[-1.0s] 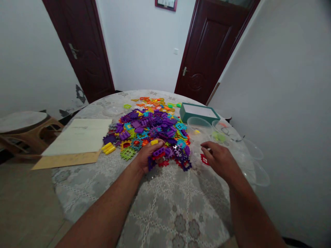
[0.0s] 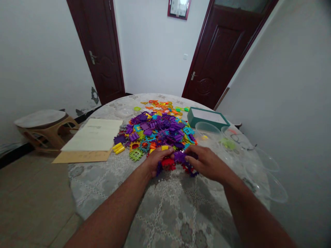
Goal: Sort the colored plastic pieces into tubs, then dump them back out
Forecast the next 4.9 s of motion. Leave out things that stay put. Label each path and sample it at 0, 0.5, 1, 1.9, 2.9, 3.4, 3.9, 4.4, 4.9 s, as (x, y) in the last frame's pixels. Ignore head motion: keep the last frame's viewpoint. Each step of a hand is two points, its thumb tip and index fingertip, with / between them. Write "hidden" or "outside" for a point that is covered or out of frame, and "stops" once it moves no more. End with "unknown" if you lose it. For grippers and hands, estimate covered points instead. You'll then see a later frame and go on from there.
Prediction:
purple ridged block: (180, 158) (203, 119) hidden hidden hidden hidden hidden hidden hidden
small yellow block: (165, 147) (165, 150) (166, 153) (204, 133) stops
red toothed plate: (168, 163) (167, 166) (167, 168) (165, 157) (210, 151) (208, 164) stops
dark purple toothed piece: (159, 168) (158, 170) (158, 172) (157, 165) (156, 163) (159, 165) (166, 170) (205, 110) hidden
left hand: (175, 150)/(173, 153) (176, 153)/(175, 151) (178, 158)/(178, 157) (168, 144)/(172, 144) (162, 139)/(169, 144) (159, 136)/(169, 144) (161, 137)/(170, 146) (159, 136)/(165, 144) (153, 136)/(158, 141)
right hand: (187, 155)/(185, 156) (201, 121)/(199, 118) (170, 152)/(169, 152) (190, 139)/(188, 136) (216, 154)/(216, 153) (163, 180)/(161, 168) (169, 182)/(167, 178) (203, 119)/(204, 115) (179, 163)/(177, 151)

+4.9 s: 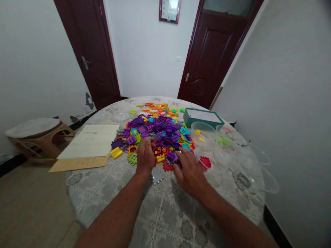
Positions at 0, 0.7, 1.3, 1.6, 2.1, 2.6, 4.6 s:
gray toothed grid piece: (157, 176) (157, 176) hidden hidden hidden hidden (178, 154)
left hand: (151, 138)/(156, 142) (163, 176)/(158, 158) (175, 181)/(167, 155) (175, 176)/(169, 156) (176, 176)/(170, 151) (171, 171)/(171, 158) (172, 147)/(167, 142)
right hand: (177, 163)/(175, 151) (177, 169)/(169, 158) (182, 171)/(173, 163) (182, 171)/(173, 166) (181, 170)/(173, 165) (181, 166)/(175, 165) (181, 162)/(182, 152)

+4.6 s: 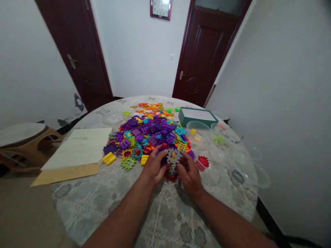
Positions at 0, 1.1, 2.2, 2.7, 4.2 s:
gray toothed grid piece: (174, 157) (227, 149) (241, 179) stops
small yellow block: (173, 156) (169, 155) (174, 160) (195, 143) (197, 140)
dark purple toothed plate: hidden (163, 156) (166, 163) (163, 162) (191, 158)
left hand: (168, 150)/(163, 145) (167, 153)/(166, 149) (170, 157)/(170, 153) (170, 160)/(169, 155) (162, 147)/(171, 153)
right hand: (178, 165)/(178, 153) (227, 153)/(226, 154) (176, 163)/(173, 155) (202, 143)/(198, 142) (189, 164)/(191, 160)

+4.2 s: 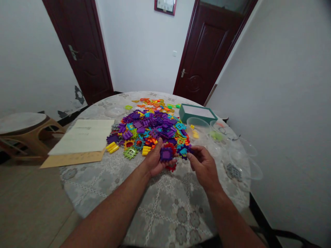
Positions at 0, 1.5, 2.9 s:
dark purple toothed plate: (189, 149) (234, 166) (234, 166)
dark purple toothed frame: (166, 154) hidden (231, 164)
right hand: (187, 153)/(188, 151) (183, 158)/(181, 149) (176, 161)/(171, 158)

